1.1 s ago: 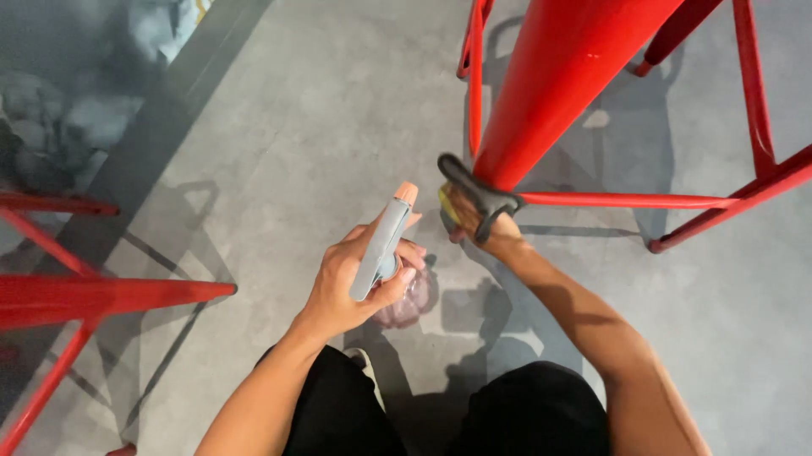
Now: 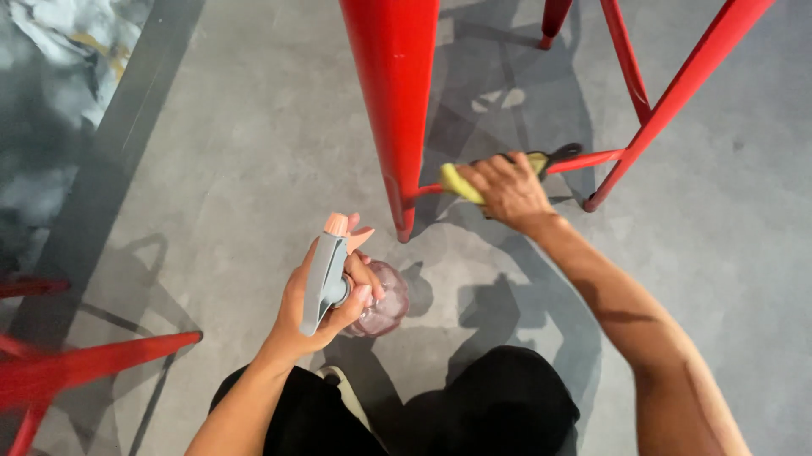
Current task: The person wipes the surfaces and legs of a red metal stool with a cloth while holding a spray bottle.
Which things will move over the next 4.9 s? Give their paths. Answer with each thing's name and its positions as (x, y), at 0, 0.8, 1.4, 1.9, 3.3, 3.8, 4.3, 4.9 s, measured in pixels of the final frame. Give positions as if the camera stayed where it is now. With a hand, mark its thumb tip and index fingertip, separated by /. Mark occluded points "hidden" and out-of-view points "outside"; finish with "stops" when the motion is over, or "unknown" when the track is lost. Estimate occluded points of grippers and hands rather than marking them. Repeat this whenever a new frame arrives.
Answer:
pink spray bottle with grey trigger head: (351, 284) (342, 293) (363, 293) (295, 303) (339, 282) (346, 285) (346, 285) (345, 295)
yellow and dark grey cloth: (488, 179) (475, 216) (382, 180) (649, 35) (454, 145) outside outside outside
red metal stool: (495, 82) (508, 16) (468, 32) (405, 2) (429, 19) outside outside (399, 17)
left hand: (364, 288)/(357, 219) (359, 288)/(338, 218) (382, 292)/(357, 219) (312, 294)/(273, 212) (363, 280)/(325, 212) (372, 284)/(333, 211) (369, 282)/(329, 211) (368, 293)/(329, 221)
right hand: (483, 199)/(462, 166) (460, 226)/(468, 212) (377, 196)/(381, 182) (605, 65)/outside (423, 172)/(410, 153) outside outside outside

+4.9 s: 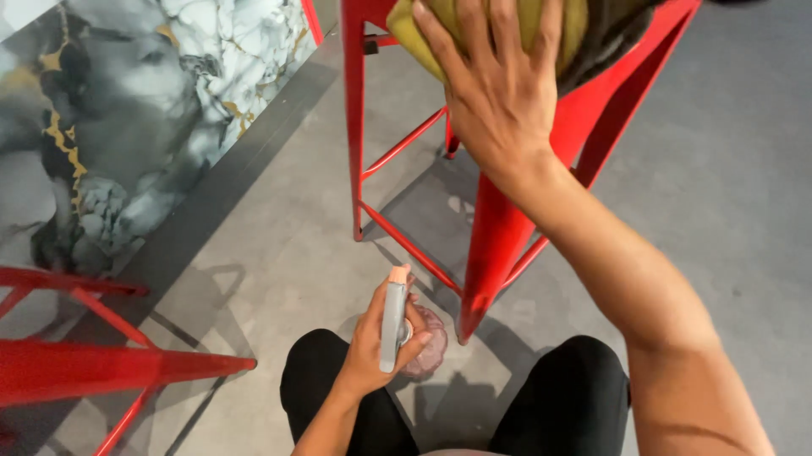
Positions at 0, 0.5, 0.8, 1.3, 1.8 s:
pink spray bottle with grey trigger head: (410, 329) (392, 334) (404, 328) (423, 330) (426, 325)
yellow and dark grey cloth: (520, 35) (481, 34) (625, 154) (535, 211) (489, 233)
red metal stool: (495, 139) (516, 153) (523, 140) (504, 149) (479, 146)
left hand: (428, 331)/(406, 268) (413, 337)/(389, 276) (422, 335)/(402, 273) (443, 339)/(430, 273) (447, 337)/(431, 271)
right hand: (469, 71)/(442, 25) (512, 36)/(504, 32) (547, 194)/(564, 159) (485, 234)/(506, 218) (455, 257)/(456, 234)

